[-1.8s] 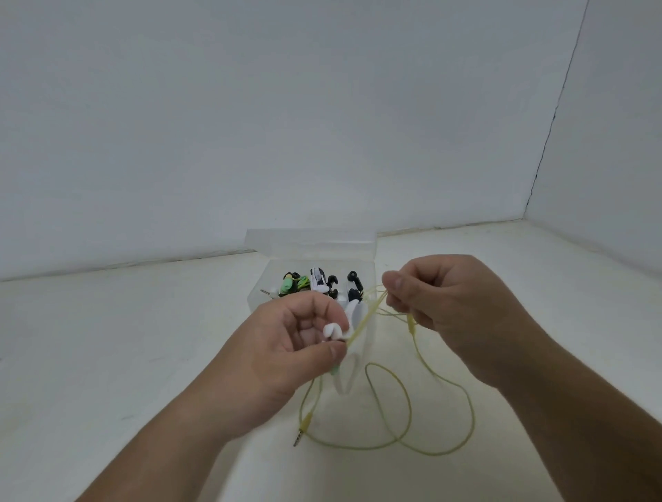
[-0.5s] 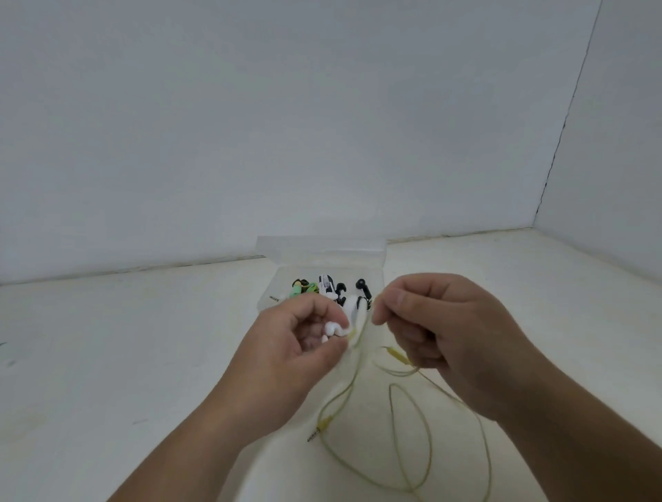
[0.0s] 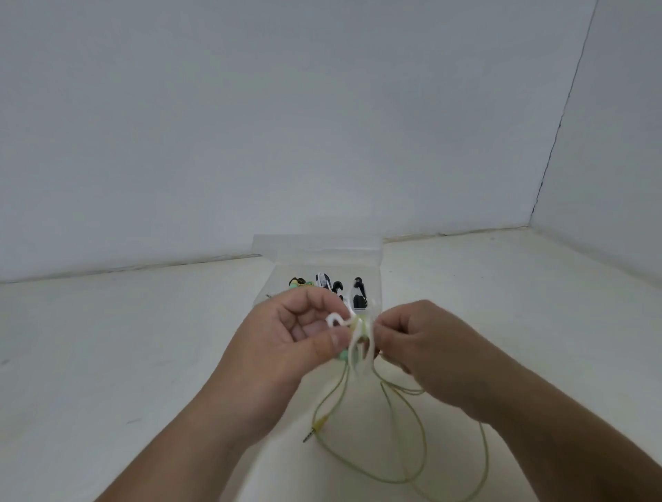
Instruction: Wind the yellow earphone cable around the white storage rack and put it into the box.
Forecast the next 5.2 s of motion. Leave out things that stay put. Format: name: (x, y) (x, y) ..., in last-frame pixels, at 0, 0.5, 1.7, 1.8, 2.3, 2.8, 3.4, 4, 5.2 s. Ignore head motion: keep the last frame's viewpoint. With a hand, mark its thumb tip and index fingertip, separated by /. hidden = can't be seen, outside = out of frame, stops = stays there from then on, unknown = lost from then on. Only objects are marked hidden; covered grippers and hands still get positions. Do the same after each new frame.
white earphone storage rack: (356, 337) (328, 315) (325, 304) (323, 304) (351, 338) (353, 330) (317, 300) (344, 323) (320, 299)
yellow earphone cable with green earbuds: (383, 385) (380, 390) (363, 400) (364, 397) (373, 373) (375, 379) (346, 390) (384, 363) (343, 355)
left hand: (359, 345)/(350, 325) (335, 318)/(325, 306) (333, 309)/(322, 296) (332, 312)/(319, 301) (356, 344)/(356, 336) (355, 338)/(346, 316) (320, 303)/(313, 293) (342, 333)/(345, 326) (318, 309)/(316, 293)
right hand: (360, 327)/(369, 370) (353, 341)/(359, 380) (341, 352)/(340, 383) (346, 350)/(340, 379) (374, 313)/(383, 329) (366, 318)/(361, 346) (339, 354)/(326, 387) (379, 310)/(377, 323) (341, 337)/(329, 374)

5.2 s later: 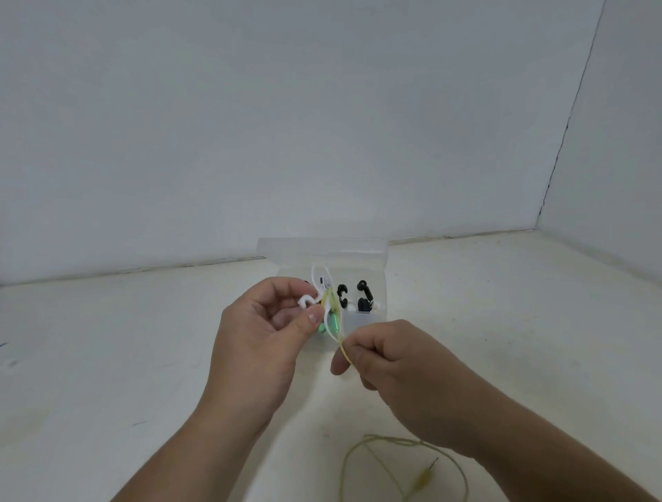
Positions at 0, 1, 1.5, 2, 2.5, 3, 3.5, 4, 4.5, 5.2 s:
white earphone storage rack: (324, 302) (367, 355) (344, 314) (331, 307) (329, 307) (348, 341) (380, 366) (386, 377) (323, 303) (237, 288)
yellow earphone cable with green earbuds: (348, 359) (379, 355) (351, 324) (340, 318) (339, 318) (376, 343) (394, 367) (399, 379) (370, 334) (261, 284)
left hand: (323, 312)/(320, 297) (363, 362)/(367, 353) (344, 321)/(337, 308) (333, 311)/(326, 297) (325, 312)/(325, 301) (345, 344)/(347, 334) (375, 375)/(387, 345) (377, 381)/(414, 346) (318, 308)/(328, 278) (237, 285)/(237, 262)
right hand: (346, 341)/(333, 378) (394, 296)/(394, 314) (351, 356)/(354, 388) (350, 356)/(342, 387) (349, 356)/(340, 391) (380, 312)/(383, 337) (391, 289)/(400, 320) (382, 297)/(392, 333) (385, 321)/(373, 339) (507, 258)/(487, 290)

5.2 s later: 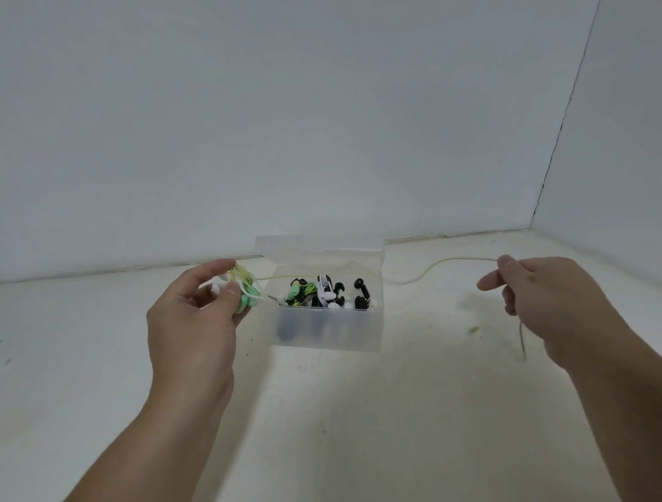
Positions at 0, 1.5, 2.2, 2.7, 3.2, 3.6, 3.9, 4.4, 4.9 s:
white earphone storage rack: (235, 286) (323, 299) (354, 332) (371, 352) (329, 304) (323, 299) (324, 303) (361, 353) (383, 353)
yellow earphone cable with green earbuds: (259, 282) (331, 303) (362, 337) (378, 360) (336, 312) (333, 306) (333, 310) (375, 359) (391, 364)
left hand: (235, 283)/(235, 259) (321, 307)/(302, 272) (349, 340)/(362, 307) (366, 362)/(376, 315) (324, 313)/(313, 289) (330, 303)/(304, 289) (320, 313)/(309, 292) (357, 352)/(364, 322) (377, 367)/(368, 322)
right hand: (503, 256)/(482, 288) (333, 339)/(317, 359) (382, 296)/(381, 323) (376, 290)/(380, 315) (350, 339)/(345, 371) (339, 346)/(326, 370) (354, 333)/(347, 365) (389, 290)/(388, 306) (383, 298)/(381, 321)

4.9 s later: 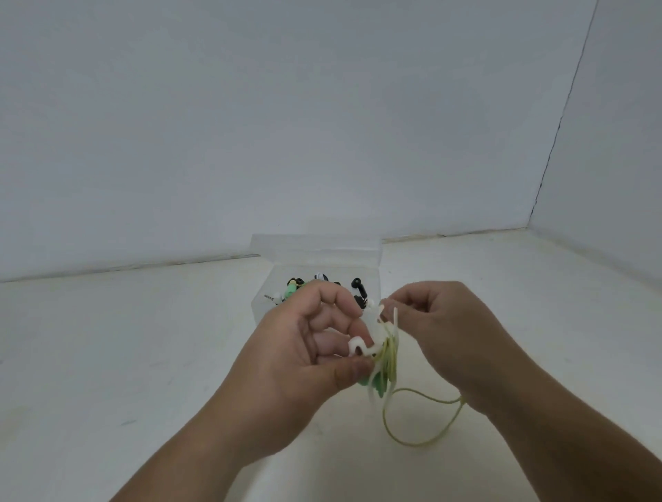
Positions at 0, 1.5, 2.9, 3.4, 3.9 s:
white earphone storage rack: (380, 354) (367, 347) (322, 302) (328, 308) (352, 347)
yellow earphone cable with green earbuds: (388, 365) (376, 353) (330, 304) (338, 312) (362, 352)
left hand: (374, 368)/(364, 323) (360, 349)/(354, 326) (313, 304)/(291, 294) (325, 314)/(307, 297) (351, 340)/(348, 328)
right hand: (380, 298)/(378, 321) (380, 291)/(392, 321) (337, 346)/(339, 384) (350, 322)/(352, 357) (367, 313)/(386, 336)

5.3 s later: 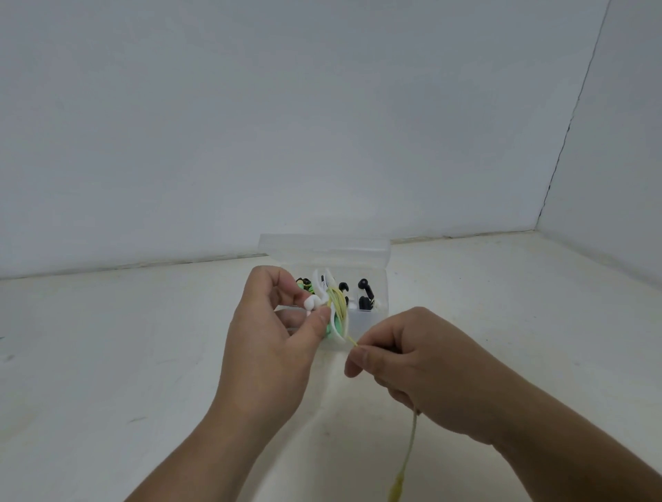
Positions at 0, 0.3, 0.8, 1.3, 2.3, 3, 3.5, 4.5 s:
white earphone storage rack: (329, 304) (331, 307) (333, 308) (342, 319) (385, 355) (377, 336) (329, 308) (351, 335)
yellow earphone cable with green earbuds: (338, 308) (341, 310) (342, 313) (352, 327) (389, 364) (382, 342) (337, 310) (360, 346)
left hand: (326, 303)/(303, 295) (328, 303)/(303, 299) (322, 311)/(308, 296) (340, 322)/(323, 301) (380, 371)/(382, 346) (377, 346)/(368, 319) (327, 310)/(324, 302) (353, 342)/(356, 323)
right hand: (349, 350)/(351, 384) (343, 360)/(346, 395) (377, 330)/(377, 363) (372, 329)/(371, 361) (390, 294)/(399, 333) (361, 330)/(369, 368) (347, 356)/(337, 387) (348, 335)/(375, 362)

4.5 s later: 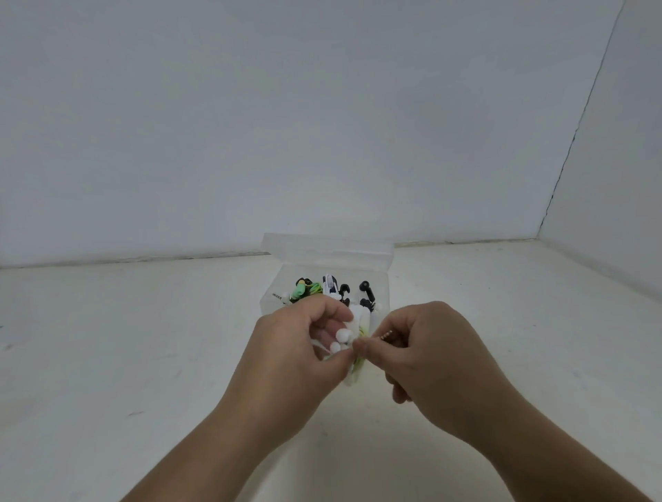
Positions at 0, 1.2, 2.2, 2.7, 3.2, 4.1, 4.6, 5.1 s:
white earphone storage rack: (353, 337) (362, 314) (356, 329) (354, 334) (356, 333) (358, 327) (361, 324) (361, 342)
yellow earphone cable with green earbuds: (361, 349) (365, 323) (358, 342) (359, 347) (360, 344) (364, 341) (363, 342) (363, 358)
left hand: (354, 344)/(358, 325) (346, 322)/(357, 300) (351, 355)/(342, 323) (359, 366)/(360, 313) (357, 350)/(366, 303) (355, 325)/(359, 317) (360, 322)/(356, 297) (354, 339)/(361, 323)
right hand: (350, 337)/(375, 365) (362, 310)/(347, 302) (363, 321)/(340, 319) (359, 331)/(340, 321) (363, 328)/(337, 309) (363, 323)/(345, 313) (365, 319)/(339, 316) (360, 335)/(337, 336)

